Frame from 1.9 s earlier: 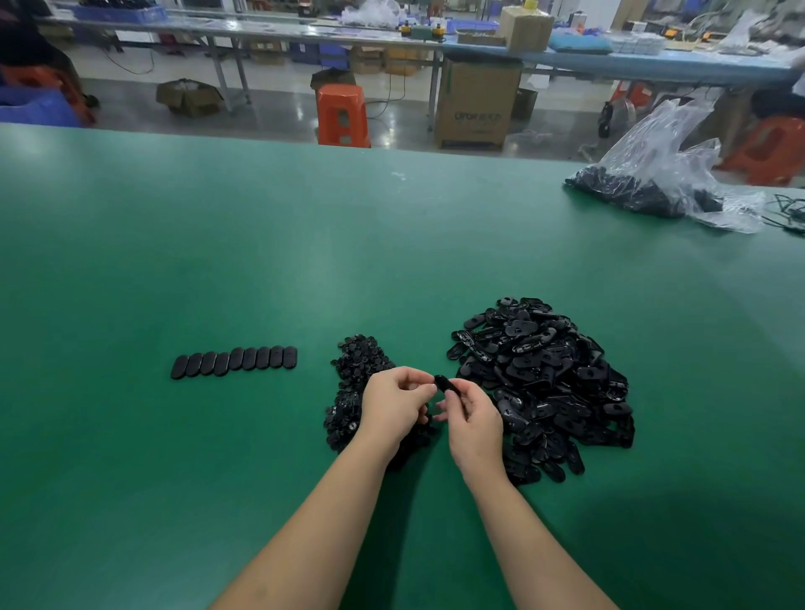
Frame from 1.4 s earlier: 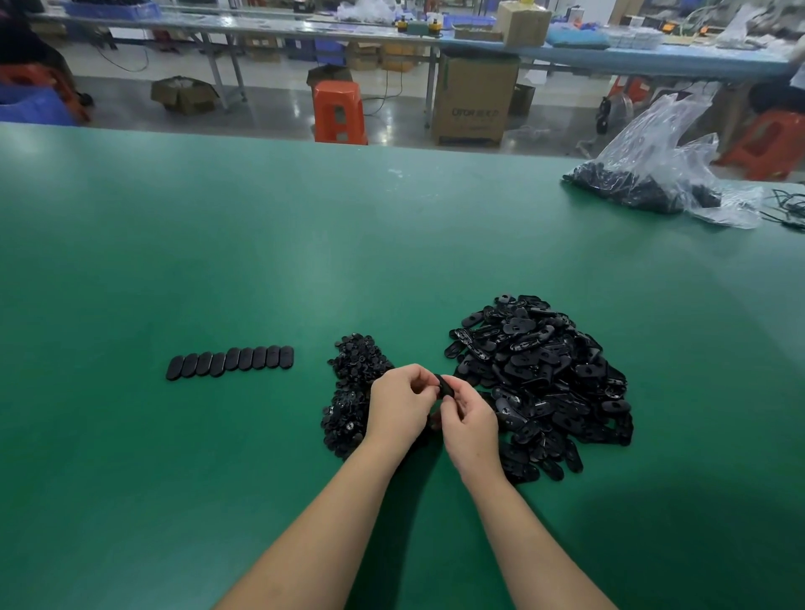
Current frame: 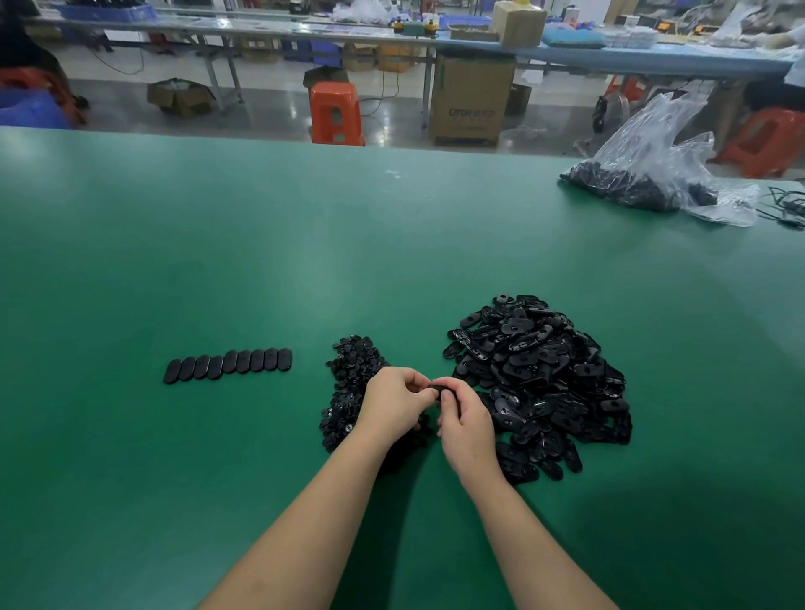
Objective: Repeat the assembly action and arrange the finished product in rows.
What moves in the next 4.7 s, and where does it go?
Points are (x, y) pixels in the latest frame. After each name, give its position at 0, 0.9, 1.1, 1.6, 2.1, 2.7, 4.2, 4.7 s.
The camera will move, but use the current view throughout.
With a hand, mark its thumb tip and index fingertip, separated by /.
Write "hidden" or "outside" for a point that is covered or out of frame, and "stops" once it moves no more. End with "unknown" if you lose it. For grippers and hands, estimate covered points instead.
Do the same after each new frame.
black oval plastic piece: (443, 389) (445, 387) (446, 386) (425, 377) (273, 393) (273, 376) (272, 383) (272, 383)
left hand: (432, 390)/(432, 392) (436, 391)/(438, 395) (438, 391)/(439, 395) (418, 381)/(424, 366) (277, 399)/(263, 396) (291, 393)/(291, 380) (318, 393)/(320, 402) (316, 394)/(323, 390)
right hand: (447, 394)/(434, 386) (448, 393)/(438, 387) (446, 392)/(440, 388) (456, 389)/(453, 373) (444, 393)/(434, 391) (439, 394)/(431, 396) (495, 418)/(503, 411) (480, 389)/(485, 380)

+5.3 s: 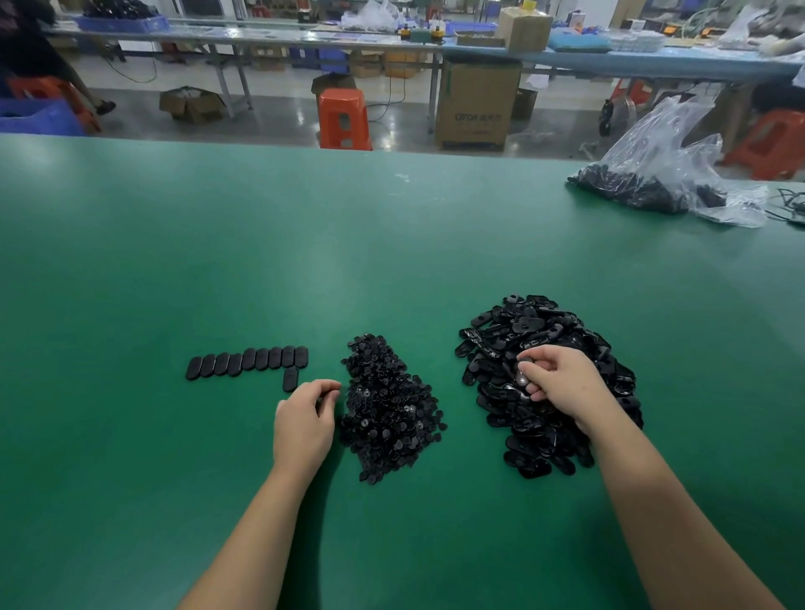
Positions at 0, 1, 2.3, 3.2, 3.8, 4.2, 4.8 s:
black oval plastic piece: (523, 375) (469, 391) (468, 392) (458, 390) stops
small black round insert: hidden (334, 389) (454, 389) hidden hidden hidden hidden
left hand: (330, 392)/(337, 386) (333, 394)/(338, 381) (448, 393)/(457, 395) (450, 389)/(443, 378) (450, 394)/(450, 395) (450, 397)/(447, 398) (446, 398)/(453, 379)
right hand: (523, 366)/(519, 361) (461, 391)/(459, 397) (459, 399)/(459, 392) (464, 400)/(453, 389) (462, 396)/(453, 390) stops

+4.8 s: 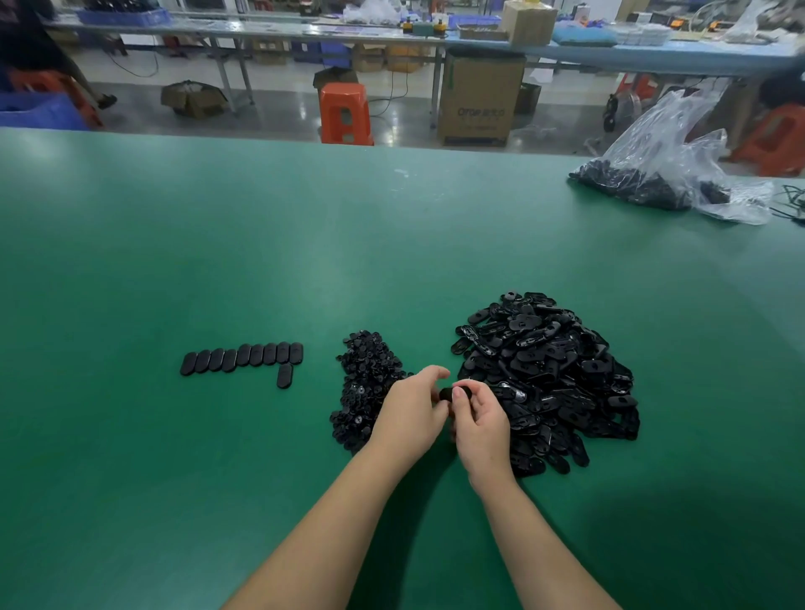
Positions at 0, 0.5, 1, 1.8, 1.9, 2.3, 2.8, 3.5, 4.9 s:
black oval plastic piece: (453, 394) (285, 369) (267, 380) (271, 376) stops
black oval plastic piece: hidden hidden hidden hidden hidden hidden hidden (462, 373) (453, 388)
left hand: (440, 396)/(447, 376) (285, 378)/(275, 372) (266, 389)/(262, 387) (286, 387)/(280, 379) (288, 386)/(282, 379) (353, 366)/(355, 360) (476, 371)/(453, 367) (452, 374)/(452, 375) (338, 366)/(337, 366)
right hand: (456, 391)/(449, 391) (458, 391)/(447, 385) (455, 393)/(445, 388) (452, 395)/(443, 390) (451, 394)/(442, 390) (451, 394)/(440, 393) (485, 391)/(474, 390) (477, 383)/(468, 376) (455, 393)/(454, 390)

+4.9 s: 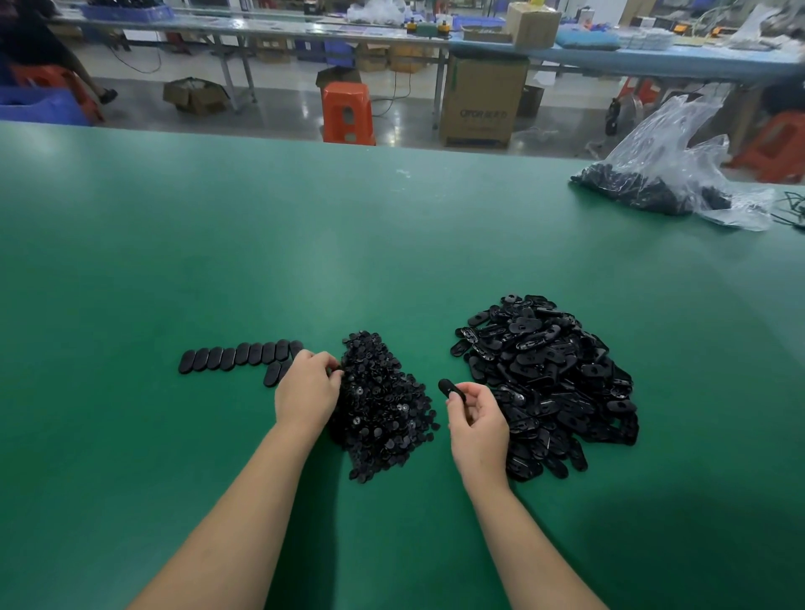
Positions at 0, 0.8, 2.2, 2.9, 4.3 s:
small black round insert: hidden (361, 382) (421, 385) (448, 388) hidden
left hand: (337, 366)/(336, 367) (359, 386)/(359, 387) (420, 388)/(421, 384) (443, 392)/(447, 392) (450, 397)/(435, 396)

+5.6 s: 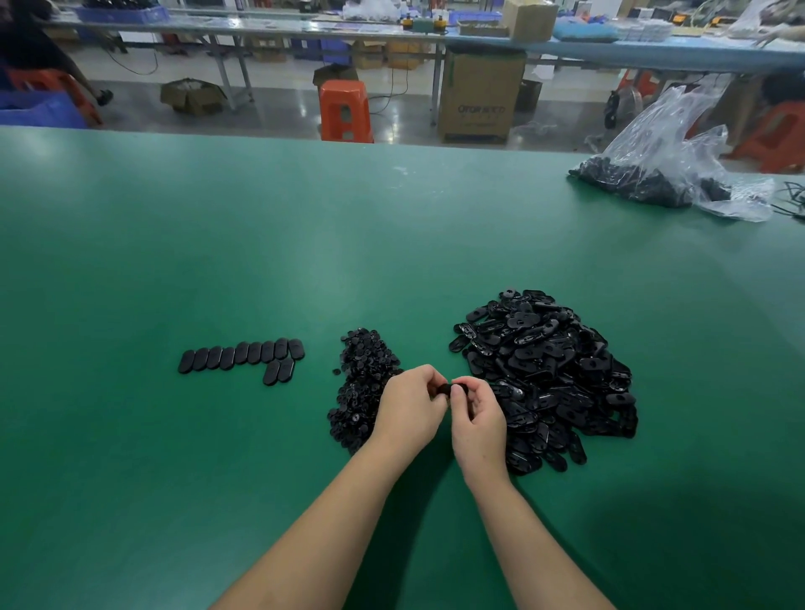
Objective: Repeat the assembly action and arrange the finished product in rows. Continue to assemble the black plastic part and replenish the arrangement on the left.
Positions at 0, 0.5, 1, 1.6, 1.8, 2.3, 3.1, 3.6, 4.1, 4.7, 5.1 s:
black oval plastic piece: (450, 389) (449, 388) (451, 388) (454, 386) (454, 386) (455, 385) (453, 388) (455, 387) (456, 388) (413, 374) (243, 382)
left hand: (440, 391)/(444, 389) (436, 392)/(443, 385) (441, 391)/(445, 391) (444, 388)/(445, 389) (444, 387)/(444, 389) (446, 388)/(447, 388) (441, 388)/(443, 392) (441, 389)/(444, 390) (443, 389)/(445, 392) (405, 381)/(405, 365) (244, 386)/(235, 388)

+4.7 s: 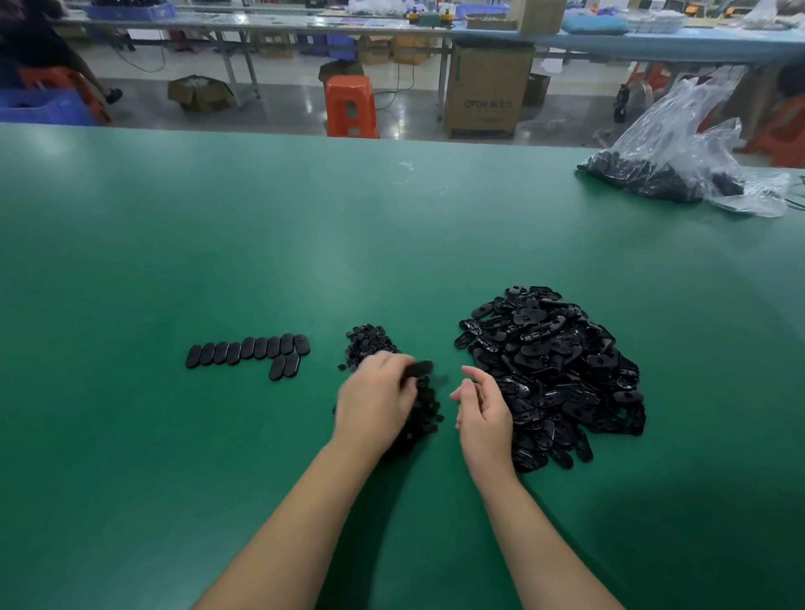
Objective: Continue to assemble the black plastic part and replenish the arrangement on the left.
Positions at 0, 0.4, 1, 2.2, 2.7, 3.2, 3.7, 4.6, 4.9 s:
black oval plastic piece: (418, 370) (249, 376) (269, 369) hidden (265, 370) stops
black oval plastic piece: hidden hidden hidden hidden hidden (498, 381) (496, 351) (459, 383) (457, 383)
left hand: (410, 376)/(410, 360) (250, 380)/(241, 383) (270, 377)/(262, 369) (320, 367)/(313, 357) (325, 387)/(338, 366) (330, 377)/(328, 384) stops
right hand: (466, 381)/(458, 369) (460, 385)/(451, 382) (460, 384)/(449, 385) (455, 387)/(444, 390) (448, 386)/(438, 386) (492, 384)/(497, 369) (495, 355)/(494, 352) (457, 386)/(463, 386) (453, 386)/(450, 371)

